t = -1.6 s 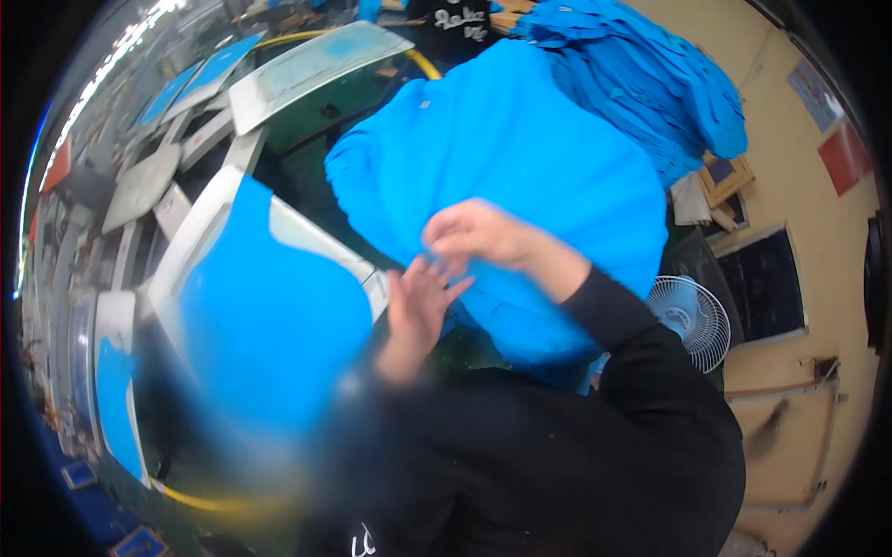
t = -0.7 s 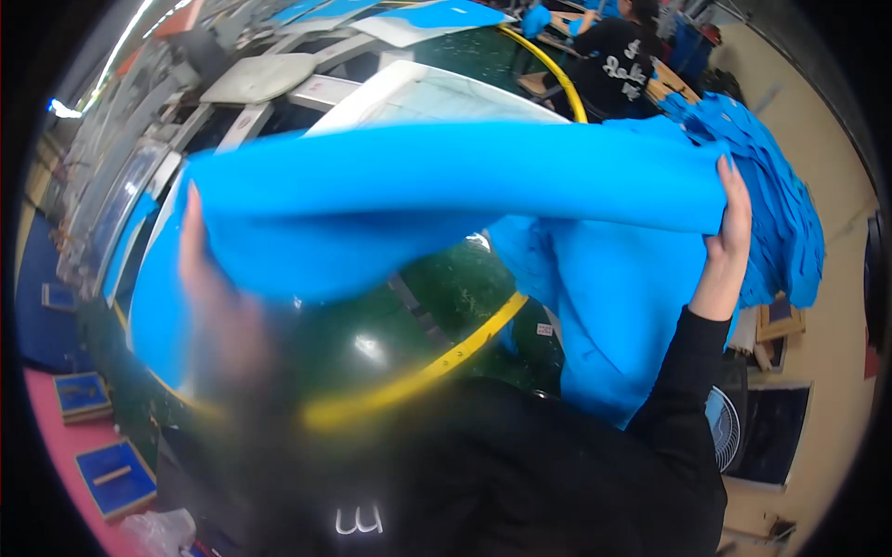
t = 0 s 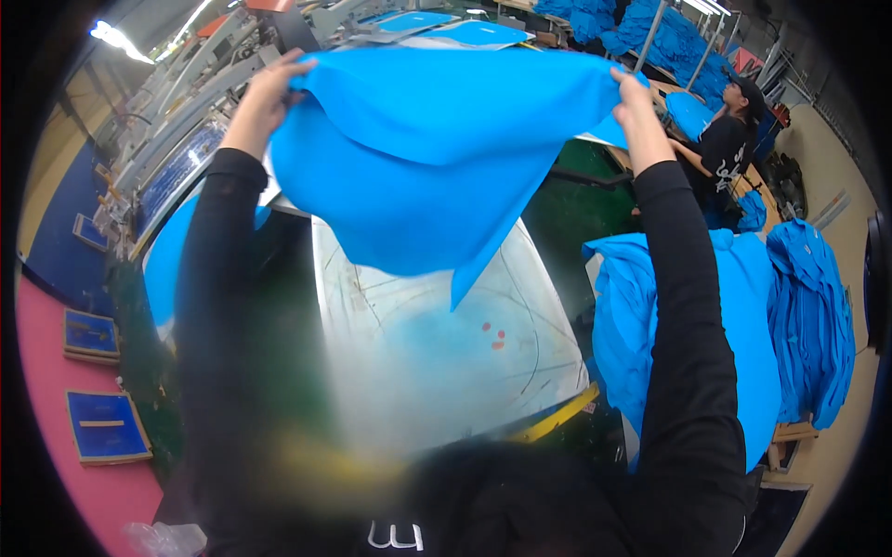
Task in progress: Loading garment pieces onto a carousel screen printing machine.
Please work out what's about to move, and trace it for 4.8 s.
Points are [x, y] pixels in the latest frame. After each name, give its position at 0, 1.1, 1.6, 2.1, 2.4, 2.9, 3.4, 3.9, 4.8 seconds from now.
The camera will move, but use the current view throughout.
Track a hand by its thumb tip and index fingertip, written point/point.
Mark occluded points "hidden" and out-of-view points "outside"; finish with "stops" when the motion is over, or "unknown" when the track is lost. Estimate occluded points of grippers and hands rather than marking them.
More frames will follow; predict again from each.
blue fabric garment panel: [439, 146] [418, 300] [420, 310] [423, 321] [424, 324] [426, 326] [429, 332] [429, 338] [436, 344]
left hand: [314, 64]/[304, 51] [336, 369]/[322, 333] [370, 400]/[351, 382] [367, 427]/[337, 399] [376, 433]/[343, 405] [367, 429]/[339, 407] [394, 435]/[373, 417] [398, 446]/[364, 427] [414, 445]/[379, 431]
right hand: [607, 66]/[612, 74] [544, 326]/[544, 296] [538, 357]/[537, 334] [544, 375]/[550, 341] [550, 378]/[557, 342] [546, 376]/[551, 352] [534, 403]/[534, 380] [535, 405]/[544, 379] [667, 425]/[678, 417]

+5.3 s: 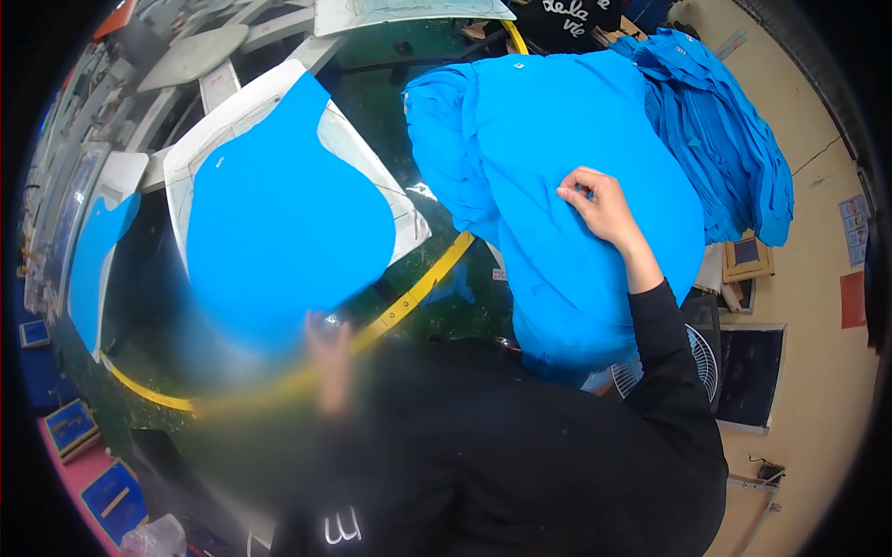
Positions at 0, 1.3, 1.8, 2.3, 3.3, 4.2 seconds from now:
blue fabric garment panel: [585, 188] [548, 197] [418, 210] [239, 141] [240, 169] [274, 222]
left hand: [342, 328]/[308, 312] [469, 278]/[465, 245] [212, 262]/[232, 244] [92, 131]/[90, 139] [173, 243]/[159, 222] [235, 324]/[209, 309]
right hand: [561, 192]/[566, 194] [506, 207]/[503, 199] [571, 143]/[569, 141] outside [346, 127]/[351, 99] [387, 232]/[382, 209]

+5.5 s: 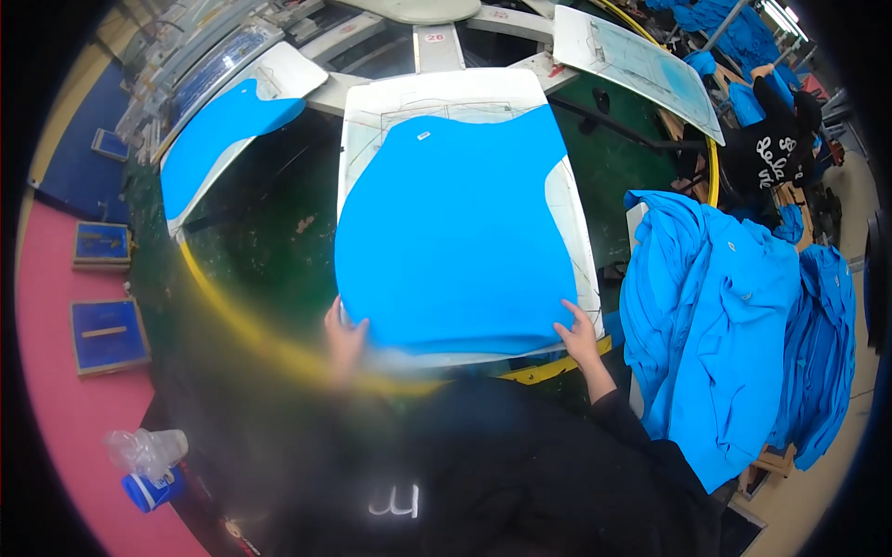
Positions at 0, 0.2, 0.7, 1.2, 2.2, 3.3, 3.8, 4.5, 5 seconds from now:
blue fabric garment panel: [453, 234] [455, 237] [451, 249] [225, 135] stops
blue fabric garment panel: [725, 334] [725, 334] [725, 334] [725, 334] [655, 347] [534, 169] [551, 68] [489, 190] [483, 225]
left hand: [365, 323]/[338, 298] [374, 333]/[352, 316] [374, 349]/[368, 326] [374, 356]/[368, 332] [589, 372]/[588, 362] outside outside [380, 217]/[373, 177] [400, 285]/[386, 259]
right hand: [556, 329]/[565, 305] [545, 340]/[549, 320] [542, 351]/[548, 326] [607, 386]/[612, 372] [755, 383]/[766, 383] [764, 147]/[758, 141] [729, 61]/[727, 49] [615, 236]/[615, 221] [579, 284]/[583, 265]

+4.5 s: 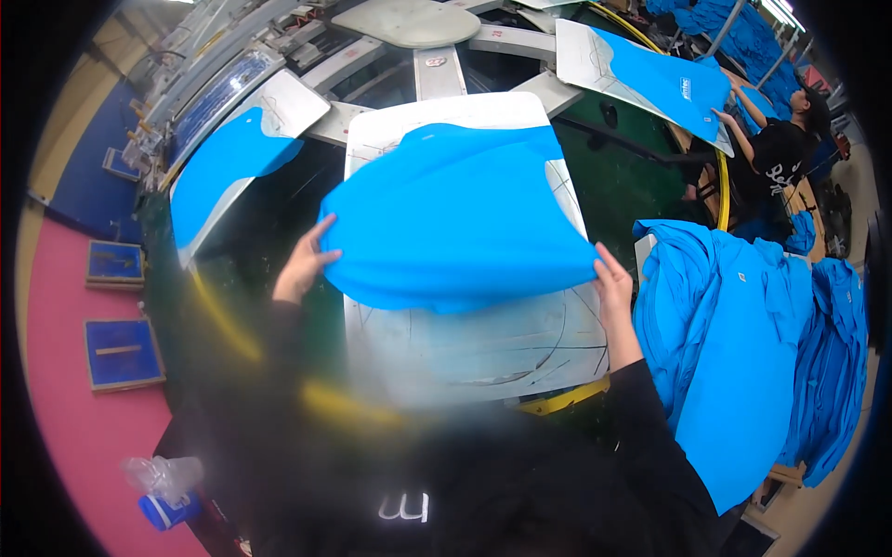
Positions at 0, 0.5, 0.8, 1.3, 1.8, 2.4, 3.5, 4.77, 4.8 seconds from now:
blue fabric garment panel: [457, 223] [458, 258] [456, 260] [456, 269] [457, 273] [457, 277] [508, 323] stops
blue fabric garment panel: [739, 369] [739, 369] [739, 369] [739, 369] [739, 369] [739, 369] [736, 428] [706, 420] [702, 418]
left hand: [341, 257]/[337, 218] [375, 319]/[361, 293] [377, 337]/[353, 306] [373, 347]/[348, 314] [374, 353]/[350, 323] [387, 377]/[370, 353] [486, 400]/[486, 371] [519, 387]/[530, 371] [510, 381]/[523, 367]
right hand: [594, 267]/[596, 249] [563, 316]/[569, 295] [574, 332]/[582, 305] [572, 357]/[585, 327] [568, 365]/[580, 336] [564, 368]/[573, 342] [680, 436]/[686, 431] [749, 445]/[741, 458] [745, 451]/[735, 467]

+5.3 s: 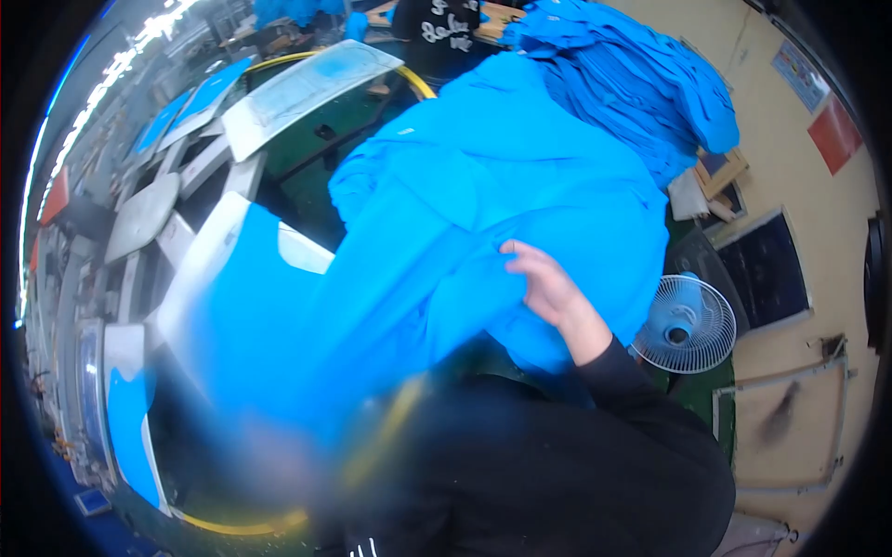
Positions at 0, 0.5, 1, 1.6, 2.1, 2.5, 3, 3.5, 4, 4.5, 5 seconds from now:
blue fabric garment panel: [418, 278] [356, 371] [384, 325] [437, 244] [437, 242] [438, 245] [391, 250] [409, 267] [419, 296] [406, 303] [401, 318]
left hand: [250, 404]/[262, 380] [187, 496]/[188, 477] [235, 486]/[226, 468] [395, 397]/[396, 379] [409, 375]/[412, 364] [407, 388]/[410, 376] [365, 399]/[378, 387] [211, 389]/[177, 377] [245, 361]/[218, 350] [212, 377]/[186, 363] [190, 386]/[164, 365]
right hand: [510, 272]/[508, 264] [464, 387]/[431, 375] [468, 213]/[450, 217] [491, 171]/[482, 169] [478, 178]/[476, 179] [473, 181]/[470, 181] [437, 170]/[434, 168] [456, 175]/[452, 178] [452, 187]/[451, 185] [446, 194]/[445, 194] [459, 185]/[458, 186]

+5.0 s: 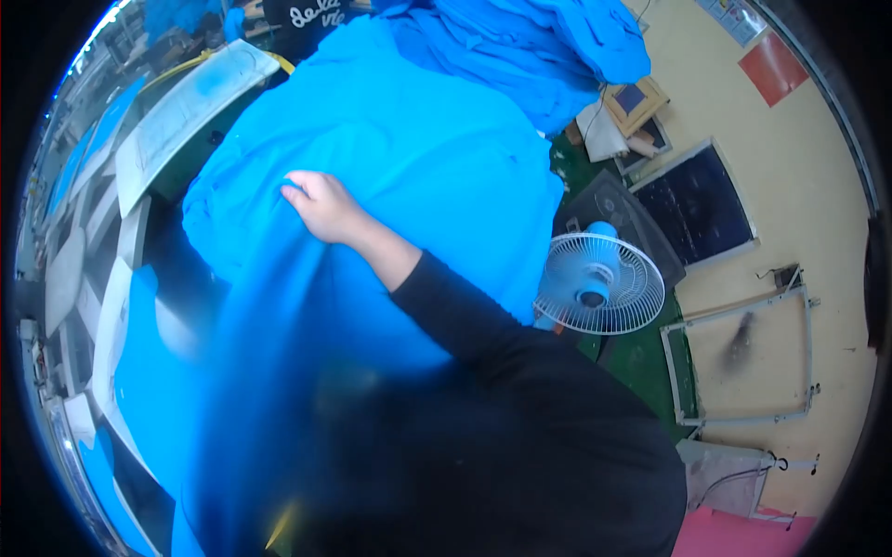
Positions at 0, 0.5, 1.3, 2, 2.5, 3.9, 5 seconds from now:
blue fabric garment panel: [265, 341] [246, 356] [99, 402] [44, 305] [106, 374] [190, 400] [197, 397]
left hand: [119, 456]/[96, 444] [177, 468]/[153, 463] unknown
right hand: [278, 192]/[283, 191] [273, 175]/[268, 154] [69, 188]/[65, 172] [65, 139]/[66, 123] [140, 276]/[134, 247] [268, 338]/[248, 313] [290, 366]/[274, 351]

